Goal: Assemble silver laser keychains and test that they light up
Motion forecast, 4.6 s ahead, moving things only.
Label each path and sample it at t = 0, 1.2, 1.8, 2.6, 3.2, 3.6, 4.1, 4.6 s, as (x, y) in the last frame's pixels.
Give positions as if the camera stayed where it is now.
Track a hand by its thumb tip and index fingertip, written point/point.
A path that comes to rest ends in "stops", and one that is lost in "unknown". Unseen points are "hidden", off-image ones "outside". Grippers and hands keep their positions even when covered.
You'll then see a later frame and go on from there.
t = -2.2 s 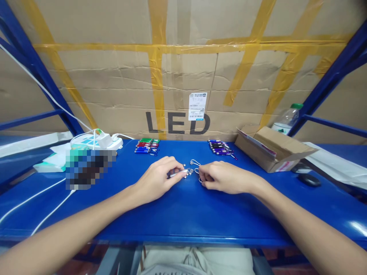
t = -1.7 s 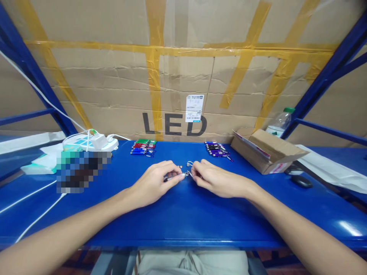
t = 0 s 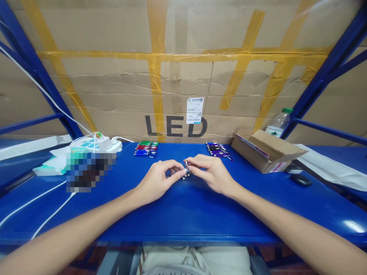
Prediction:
silver laser pointer: (177, 172) (177, 174) (175, 175) (177, 177) (176, 179) (177, 181) (177, 180) (180, 172)
left hand: (185, 171)/(185, 173) (185, 172)/(186, 174) (184, 170)/(185, 173) (182, 166)/(181, 162) (184, 171)/(185, 166) stops
right hand: (189, 167)/(183, 168) (192, 168)/(183, 166) (193, 170)/(184, 165) (190, 166)/(184, 162) (190, 168)/(188, 170) (191, 167)/(191, 171) (191, 167)/(192, 171) (191, 167)/(194, 170)

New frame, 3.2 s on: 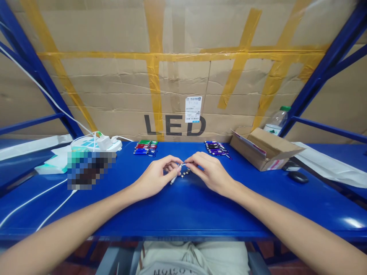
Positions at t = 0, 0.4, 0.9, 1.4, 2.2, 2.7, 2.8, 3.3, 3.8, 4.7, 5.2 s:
silver laser pointer: (174, 177) (175, 178) (175, 178) (178, 169) (175, 167) (174, 172) (173, 173) (175, 182) (176, 192) stops
silver carabiner clip: (185, 163) (186, 165) (187, 164) (189, 165) (188, 165) (189, 170) (188, 172) (189, 182) (193, 188) (195, 192) (195, 192)
silver laser pointer: hidden hidden hidden hidden hidden hidden hidden hidden hidden (172, 174) (170, 163)
left hand: (182, 168)/(184, 164) (183, 169)/(185, 165) (184, 169)/(185, 166) (181, 164)/(183, 164) (182, 168)/(182, 166) (179, 171)/(183, 168) (179, 172)/(182, 171) (179, 184)/(183, 183) (179, 194)/(179, 193) (174, 175)/(173, 175) (175, 164)/(176, 163)
right hand: (187, 165)/(186, 167) (188, 165)/(189, 168) (189, 164)/(190, 168) (188, 164)/(192, 167) (189, 168)/(192, 168) (189, 170)/(191, 174) (189, 172)/(191, 175) (192, 187)/(192, 183) (196, 190)/(196, 190) (186, 179)/(181, 177) (186, 178)/(179, 173)

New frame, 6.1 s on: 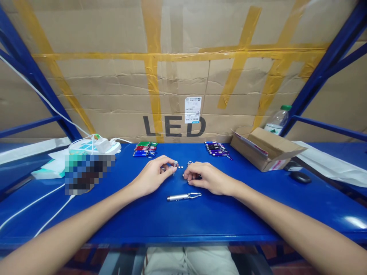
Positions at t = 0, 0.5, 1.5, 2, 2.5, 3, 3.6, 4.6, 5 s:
silver laser pointer: (170, 166) (171, 166) (170, 167) (172, 168) (172, 169) (172, 168) (174, 171) (176, 176) (175, 173)
left hand: (177, 168)/(176, 167) (177, 168)/(177, 167) (178, 169)/(177, 168) (179, 171)/(179, 171) (181, 172)/(180, 173) (180, 171)/(180, 171) (182, 176)/(182, 173) (184, 180)/(185, 177) (181, 174)/(184, 172)
right hand: (189, 182)/(186, 181) (189, 175)/(180, 172) (187, 181)/(183, 180) (191, 173)/(183, 175) (191, 173)/(187, 173) (191, 179)/(182, 169) (191, 176)/(181, 162) (187, 174)/(179, 160) (193, 169)/(183, 162)

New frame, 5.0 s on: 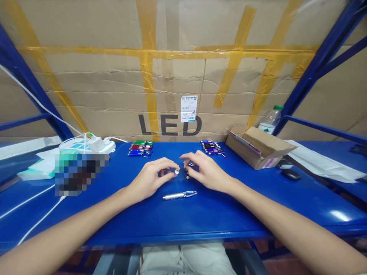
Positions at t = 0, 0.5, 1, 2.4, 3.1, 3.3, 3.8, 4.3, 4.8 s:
button cell battery: (188, 177) (187, 178) (179, 171) hidden hidden hidden hidden hidden hidden
button cell battery: hidden hidden hidden hidden (186, 169) (185, 168) (181, 171) (179, 173) (178, 170)
right hand: (188, 168)/(179, 160) (189, 178)/(180, 175) (184, 171)/(176, 161) (190, 170)/(183, 170) (188, 165)/(180, 159) (187, 165)/(179, 154) (183, 172)/(174, 162) (183, 174)/(174, 165) (186, 170)/(176, 162)

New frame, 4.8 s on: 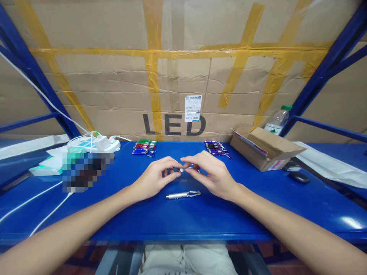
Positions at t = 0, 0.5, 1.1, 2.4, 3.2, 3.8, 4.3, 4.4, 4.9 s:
small silver end cap: hidden (189, 167) (188, 164) (185, 169) stops
right hand: (190, 170)/(181, 162) (192, 165)/(189, 164) (190, 163)/(189, 166) (188, 169)/(186, 172) (186, 170)/(186, 173) (181, 172)/(187, 174) (182, 173)/(188, 174) (181, 171)/(187, 173) (184, 170)/(188, 173)

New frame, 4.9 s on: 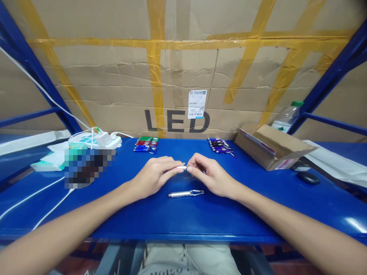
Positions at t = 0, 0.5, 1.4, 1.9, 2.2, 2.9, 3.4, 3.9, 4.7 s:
left hand: (181, 170)/(186, 169) (183, 169)/(182, 178) (182, 170)/(185, 169) (180, 173)/(188, 170) (178, 174)/(188, 170) (181, 173)/(184, 172) (183, 172)/(182, 169) (182, 176)/(184, 172) (183, 171)/(183, 169)

